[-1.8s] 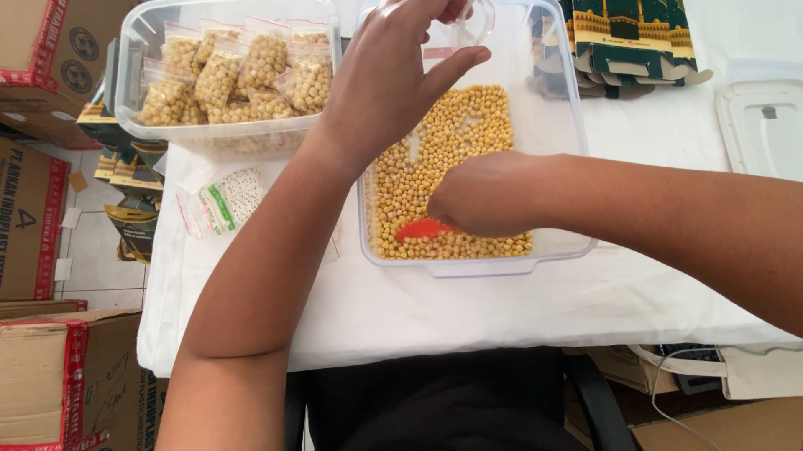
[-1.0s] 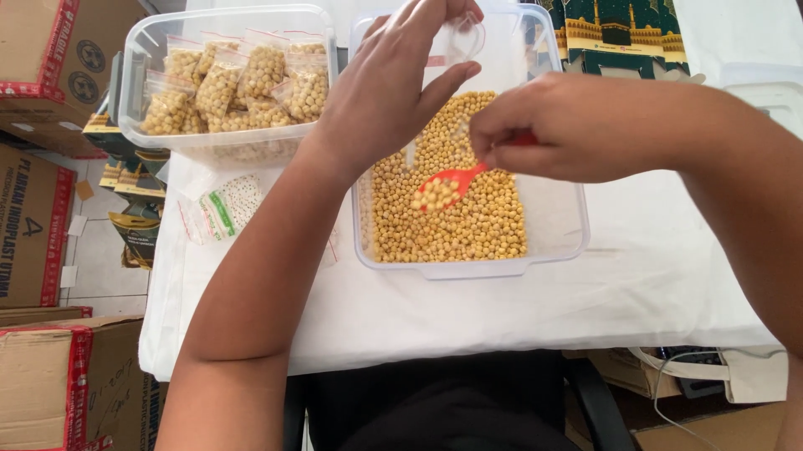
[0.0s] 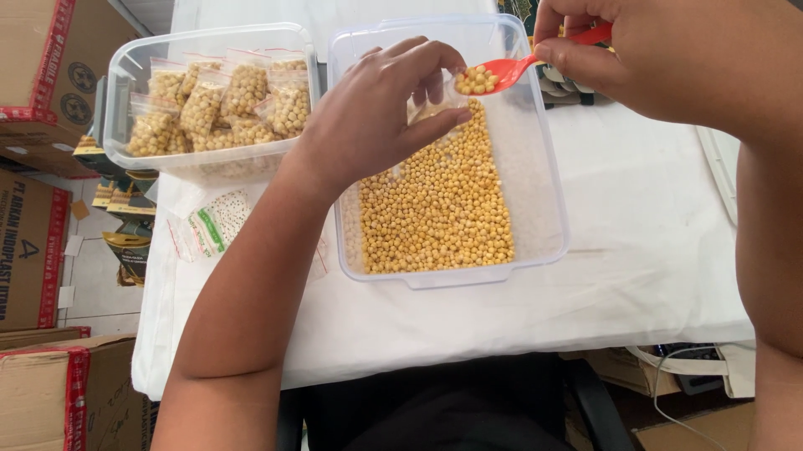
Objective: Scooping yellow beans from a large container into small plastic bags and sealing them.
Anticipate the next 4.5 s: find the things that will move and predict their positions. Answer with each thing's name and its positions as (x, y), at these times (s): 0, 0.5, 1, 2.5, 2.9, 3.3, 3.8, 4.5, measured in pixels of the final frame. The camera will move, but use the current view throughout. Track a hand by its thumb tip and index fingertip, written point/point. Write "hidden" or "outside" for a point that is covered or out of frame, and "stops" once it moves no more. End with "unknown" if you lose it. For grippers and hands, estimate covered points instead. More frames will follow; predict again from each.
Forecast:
red plastic spoon: (532, 60) (531, 62) (547, 48) (474, 151) (553, 44) (539, 50) (567, 40) (428, 238)
small clear zip bag: (439, 96) (440, 98) (435, 87) (421, 64) (437, 87) (435, 93) (427, 58) (409, 45)
left hand: (470, 115)/(458, 79) (463, 111)/(459, 80) (461, 101)/(450, 74) (448, 74)/(424, 45) (470, 104)/(443, 68) (473, 105)/(447, 67) (447, 63)/(430, 49) (424, 44)/(405, 33)
right hand: (549, 48)/(560, 65) (556, 50)/(563, 55) (560, 41)/(572, 45) (486, 141)/(485, 150) (572, 34)/(577, 39) (554, 36)/(553, 45) (584, 24)/(595, 54) (449, 216)/(451, 233)

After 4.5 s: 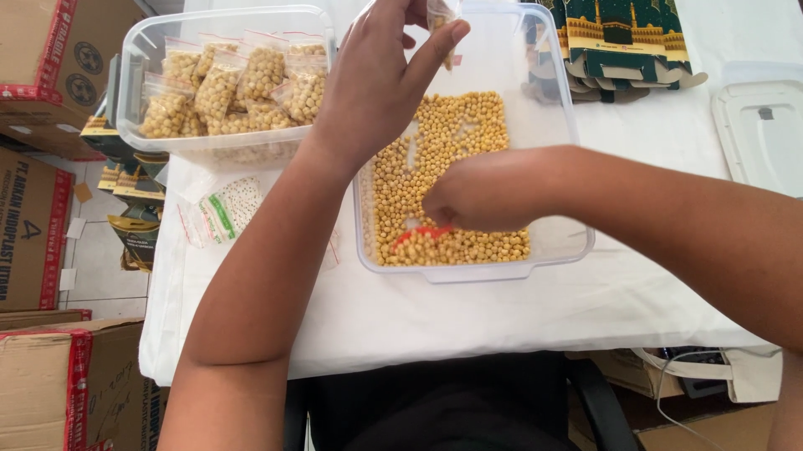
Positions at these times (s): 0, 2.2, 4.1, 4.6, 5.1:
red plastic spoon: (445, 231) (596, 42) hidden hidden (580, 29)
small clear zip bag: (442, 28) (456, 41) (456, 66) (459, 67) (453, 62)
left hand: (459, 27)/(437, 15) (478, 51)/(453, 36) (494, 77)/(465, 48) (491, 87)/(460, 53) (489, 76)/(450, 51)
right hand: (468, 208)/(470, 226) (607, 42)/(626, 74) unknown

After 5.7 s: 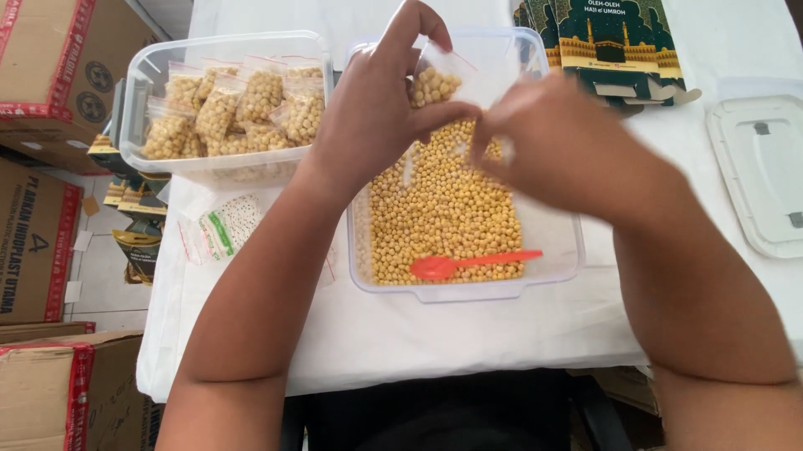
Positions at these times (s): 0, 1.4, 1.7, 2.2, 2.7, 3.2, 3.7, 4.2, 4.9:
small clear zip bag: (435, 80) (457, 72) (457, 71) (456, 75) (434, 70) (240, 10) (212, 136) stops
small clear zip bag: hidden hidden hidden hidden hidden hidden hidden (297, 265) (365, 150)
left hand: (481, 113)/(436, 53) (440, 39)/(423, 51) (444, 40)/(425, 54) (446, 46)/(437, 56) (423, 34)/(415, 46) outside/(210, 31) (212, 153)/(213, 125) (307, 295)/(303, 262) (330, 138)/(330, 136)
right hand: (476, 161)/(477, 162) (477, 40)/(480, 47) (471, 43)/(474, 44) (470, 48)/(475, 53) (474, 53)/(481, 59) (472, 69)/(476, 76) (462, 81)/(469, 84) (460, 81)/(470, 81) (436, 126)/(443, 103)

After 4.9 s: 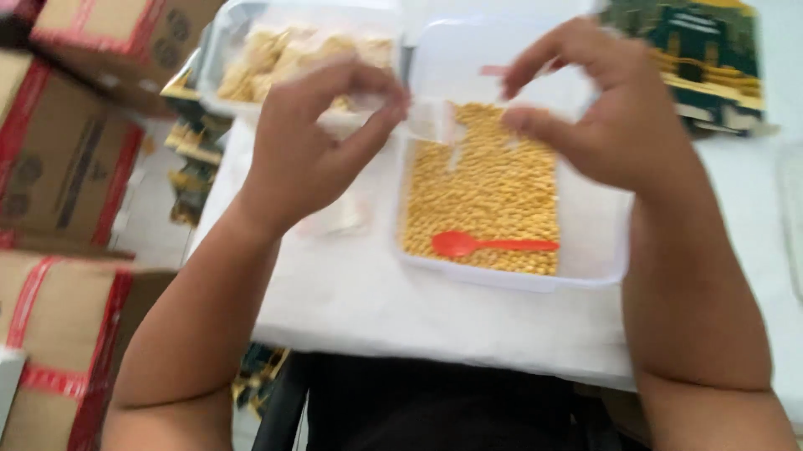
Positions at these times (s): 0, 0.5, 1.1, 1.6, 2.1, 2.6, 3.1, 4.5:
small clear zip bag: (429, 120) (549, 46) (540, 74) (541, 81) (553, 80) (571, 69) (552, 92) (533, 67)
left hand: (400, 102)/(399, 100) (559, 33)/(523, 65) (549, 59)/(514, 91) (525, 81)/(506, 91) (547, 104)/(594, 16) (581, 110)/(563, 59) (585, 115)/(558, 78) (567, 109)/(546, 41)
right hand: (501, 110)/(512, 89) (574, 48)/(566, 61) (527, 80)/(547, 92) (556, 81)/(569, 101) (559, 78)/(572, 88) (554, 79)/(561, 86) (543, 89)/(579, 105) (511, 234)/(512, 244)

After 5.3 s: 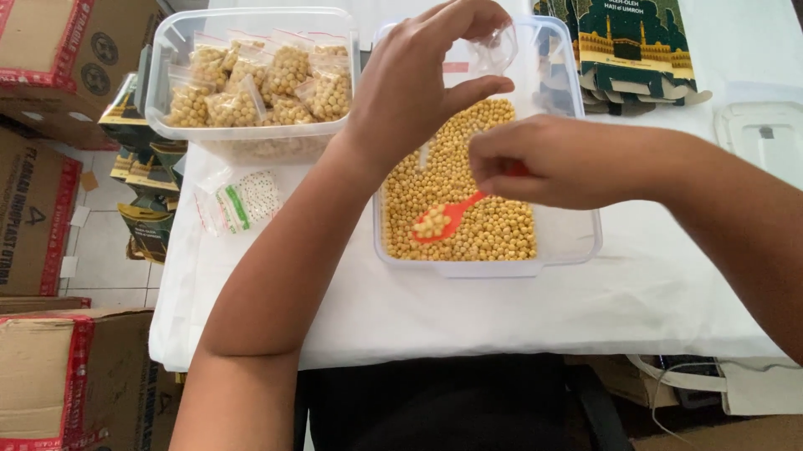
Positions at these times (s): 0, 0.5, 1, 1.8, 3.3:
red plastic spoon: (474, 199) (610, 62) (599, 63) (473, 232) (604, 51)
small clear zip bag: (488, 51) (493, 80) (492, 92) (474, 37) (493, 86)
left hand: (516, 88)/(497, 27) (524, 109)/(506, 62) (529, 119)/(508, 71) (506, 49)/(476, 19) (528, 122)/(498, 61)
right hand: (488, 190)/(505, 197) (627, 55)/(645, 50) (608, 56)/(642, 69) (487, 219)/(492, 237) (617, 47)/(639, 53)

